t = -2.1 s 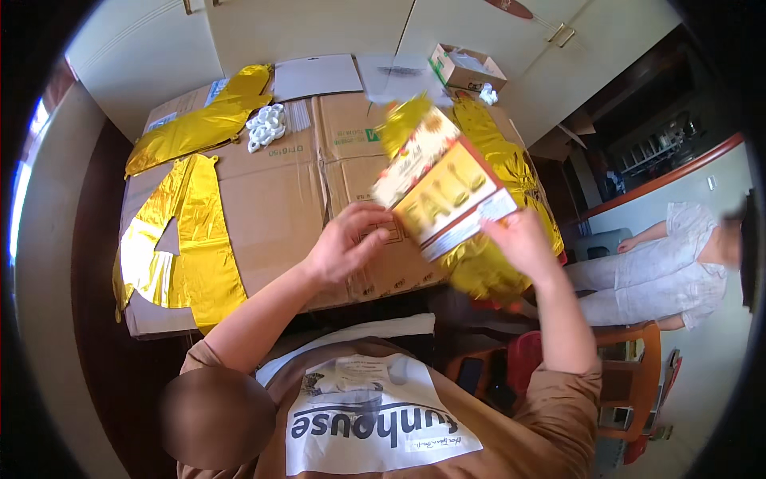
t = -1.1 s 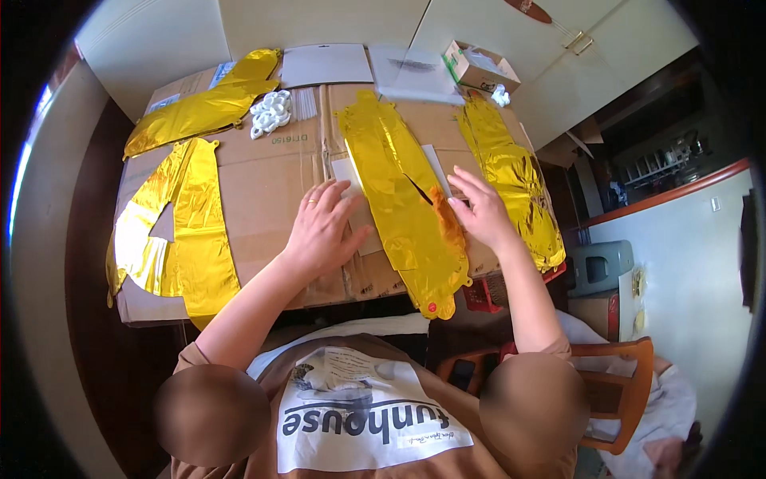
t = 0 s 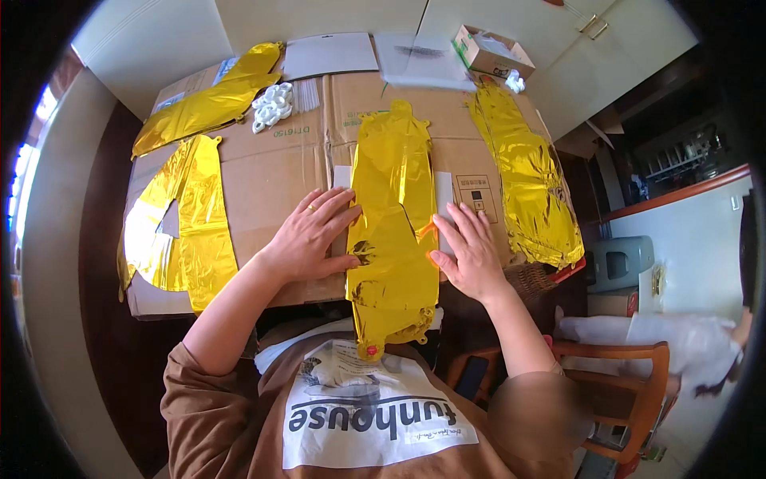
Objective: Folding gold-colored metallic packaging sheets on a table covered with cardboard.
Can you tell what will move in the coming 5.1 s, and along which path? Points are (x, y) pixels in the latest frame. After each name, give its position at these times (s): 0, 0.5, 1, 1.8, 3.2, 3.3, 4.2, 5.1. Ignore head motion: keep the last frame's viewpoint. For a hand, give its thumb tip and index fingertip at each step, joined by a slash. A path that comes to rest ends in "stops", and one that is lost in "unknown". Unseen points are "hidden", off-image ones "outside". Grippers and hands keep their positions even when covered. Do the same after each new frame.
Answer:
gold foil balloon sheet: (394, 225) (394, 223) (394, 221) (392, 217) (397, 226) (394, 228) (396, 231) (399, 197)
white backing card with printed front: (443, 195) (441, 182) (440, 181) (441, 190) (454, 226) (451, 228) (453, 241) (453, 207)
left hand: (354, 260)/(358, 204) (363, 243)/(367, 194) (361, 237)/(359, 182) (360, 249)/(359, 199) (361, 305)/(374, 281) (362, 308)/(375, 285) (355, 297)/(363, 287) (349, 277)/(363, 249)
right hand: (432, 254)/(439, 217) (425, 241)/(429, 199) (428, 231)/(436, 185) (424, 261)/(424, 216) (446, 286)/(437, 267) (451, 286)/(439, 269) (456, 289)/(450, 275) (450, 274)/(453, 243)

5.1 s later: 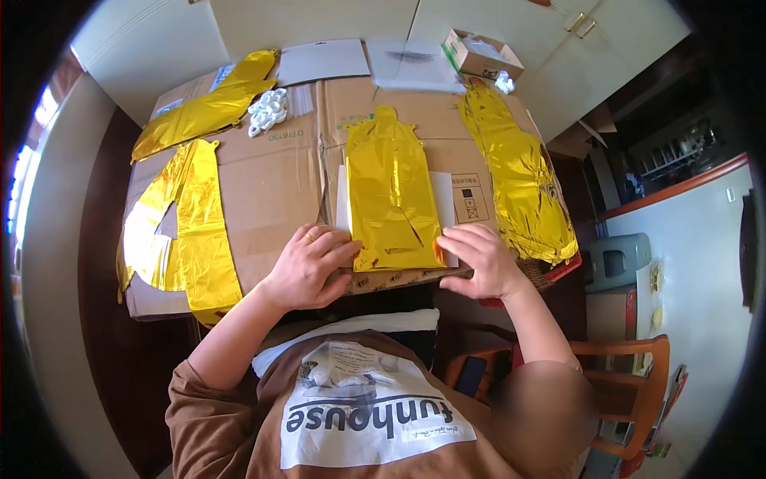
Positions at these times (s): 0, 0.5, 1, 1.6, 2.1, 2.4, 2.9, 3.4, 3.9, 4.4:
gold foil balloon sheet: (391, 195) (393, 197) (396, 199) (404, 184) (399, 185) (401, 193) (399, 223) (391, 227) (393, 226) (398, 230)
white backing card with printed front: (444, 204) (444, 193) (441, 196) (450, 191) (447, 191) (450, 205) (455, 227) (447, 238) (449, 241) (453, 246)
left hand: (344, 274)/(357, 246) (355, 236)/(367, 201) (377, 234)/(387, 188) (399, 242)/(408, 188) (400, 245)/(414, 191) (375, 266)/(369, 199) (361, 318)/(348, 299) (361, 311)/(341, 307) (368, 300)/(373, 295) (365, 296)/(372, 298)
right hand: (443, 271)/(445, 240) (441, 242)/(443, 205) (449, 244)/(446, 213) (448, 234)/(455, 198) (447, 240)/(450, 203) (442, 277)/(438, 244) (449, 282)/(444, 269) (452, 289)/(455, 264) (460, 284)/(459, 290) (448, 292)/(444, 293)

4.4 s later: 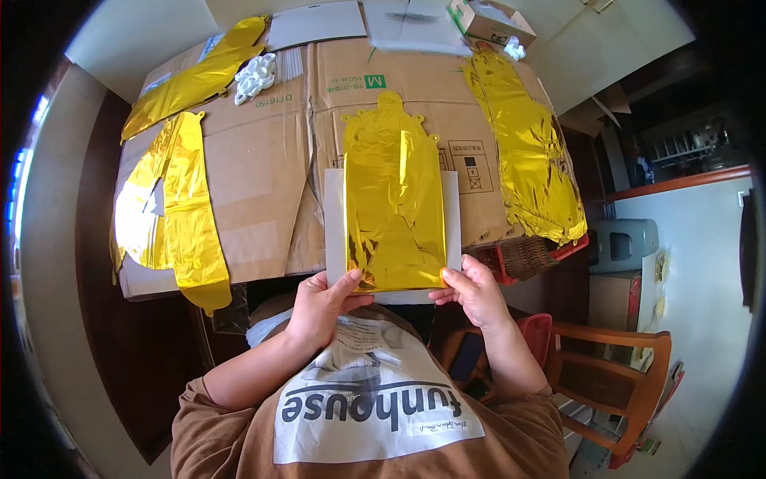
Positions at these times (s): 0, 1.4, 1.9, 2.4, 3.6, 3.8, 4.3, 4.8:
gold foil balloon sheet: (393, 200) (390, 202) (389, 200) (390, 142) (389, 147) (384, 140) stops
white backing card with printed front: (452, 219) (449, 223) (447, 222) (459, 166) (442, 163) (440, 149) (443, 157) (447, 175)
left hand: (355, 271)/(363, 273) (346, 266)/(343, 273) (345, 269)/(345, 274) (349, 218)/(352, 224) (403, 212)/(385, 153) (424, 228)/(429, 169) (418, 230)/(431, 175) (434, 204)/(430, 165)
right hand: (445, 268)/(441, 268) (445, 271)/(429, 271) (436, 272)/(427, 268) (442, 217)/(439, 216) (452, 184)/(459, 160) (438, 196)/(444, 165) (436, 217)/(443, 191) (428, 254)/(428, 230)

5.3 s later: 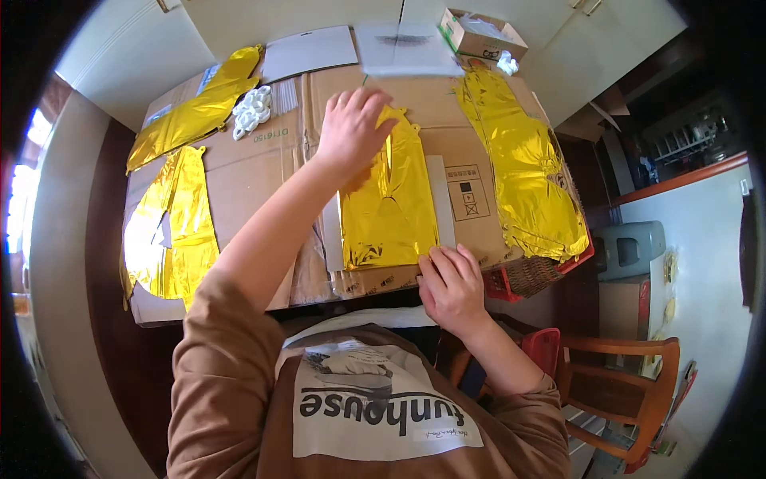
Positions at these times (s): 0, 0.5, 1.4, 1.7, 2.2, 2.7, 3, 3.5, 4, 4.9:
gold foil balloon sheet: (389, 192) (387, 187) (386, 172) (386, 172) (388, 171) (396, 172) (388, 171) (389, 172) (396, 180) (407, 181)
white backing card with printed front: (442, 200) (443, 201) (441, 194) (442, 211) (446, 207) (474, 127) (544, 194) (461, 236) (457, 192) (462, 205)
left hand: (393, 121)/(388, 99) (339, 185)/(342, 166) (418, 250)/(408, 187) (417, 251)/(403, 192) (417, 253)/(406, 194) (424, 256)/(415, 197) (419, 251)/(403, 192) (415, 248)/(402, 190) (396, 248)/(391, 192) (413, 257)/(418, 203)
right hand: (424, 280)/(423, 257) (423, 279)/(425, 257) (450, 209)/(453, 186) (447, 201)/(453, 169) (438, 177)/(445, 164) (521, 102)/(521, 101) (594, 154)/(590, 153) (480, 192)/(479, 190) (413, 260)/(418, 207) (458, 256)/(461, 231)

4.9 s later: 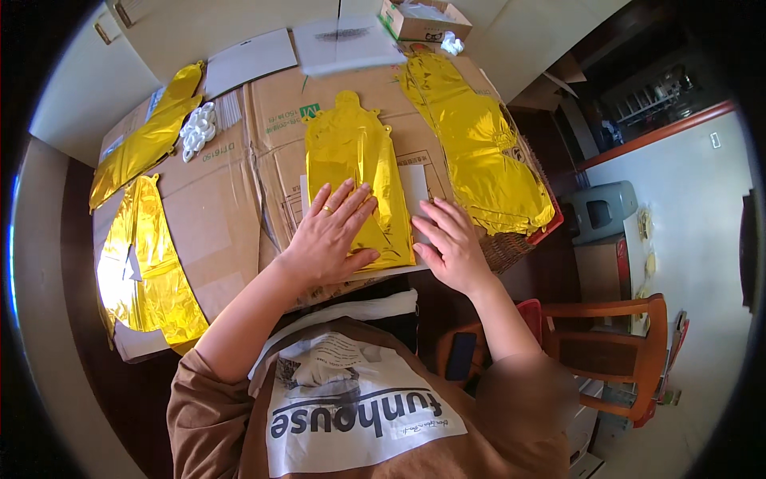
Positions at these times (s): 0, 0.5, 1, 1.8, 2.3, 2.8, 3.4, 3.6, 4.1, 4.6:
left hand: (373, 252)/(371, 198) (355, 253)/(344, 198) (385, 260)/(381, 202) unknown
right hand: (419, 245)/(419, 219) (427, 201)/(422, 200) (392, 180)/(399, 188) (397, 200)/(409, 206) (408, 242)/(416, 246) (410, 260)/(421, 263) (412, 260)/(421, 263) (416, 259)/(420, 262) (404, 198)/(412, 208) (402, 173)/(408, 182)

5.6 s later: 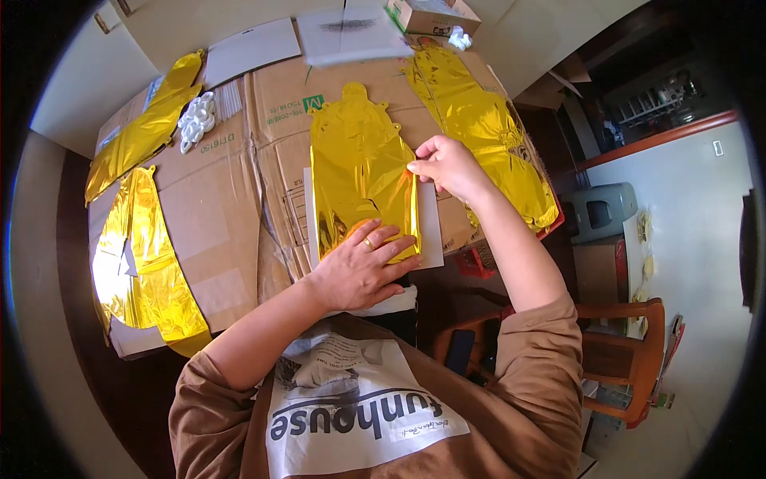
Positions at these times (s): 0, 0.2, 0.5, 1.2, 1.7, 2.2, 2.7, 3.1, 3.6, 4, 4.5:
white backing card with printed front: (431, 222) (431, 222) (428, 198) (428, 184) (426, 187) (427, 205) (426, 200) (426, 203) (428, 192) (423, 180) (423, 176)
left hand: (400, 289)/(421, 258) (400, 290)/(423, 257) (400, 290)/(421, 251) (353, 250)/(363, 217) (346, 252)/(346, 196) (352, 254)/(348, 201) (396, 253)/(408, 208) (347, 265)/(353, 233) (335, 275)/(340, 261) (337, 269)/(347, 255) (323, 246)/(311, 227)
right hand: (411, 162)/(419, 162) (435, 210)/(435, 207) (438, 248)/(427, 232) (420, 256)/(411, 230) (429, 253)/(423, 231) (435, 251)/(446, 253) (423, 256)/(431, 242) (429, 260)/(438, 257) (419, 243)/(437, 245) (420, 225)/(431, 211) (432, 220)/(429, 208)

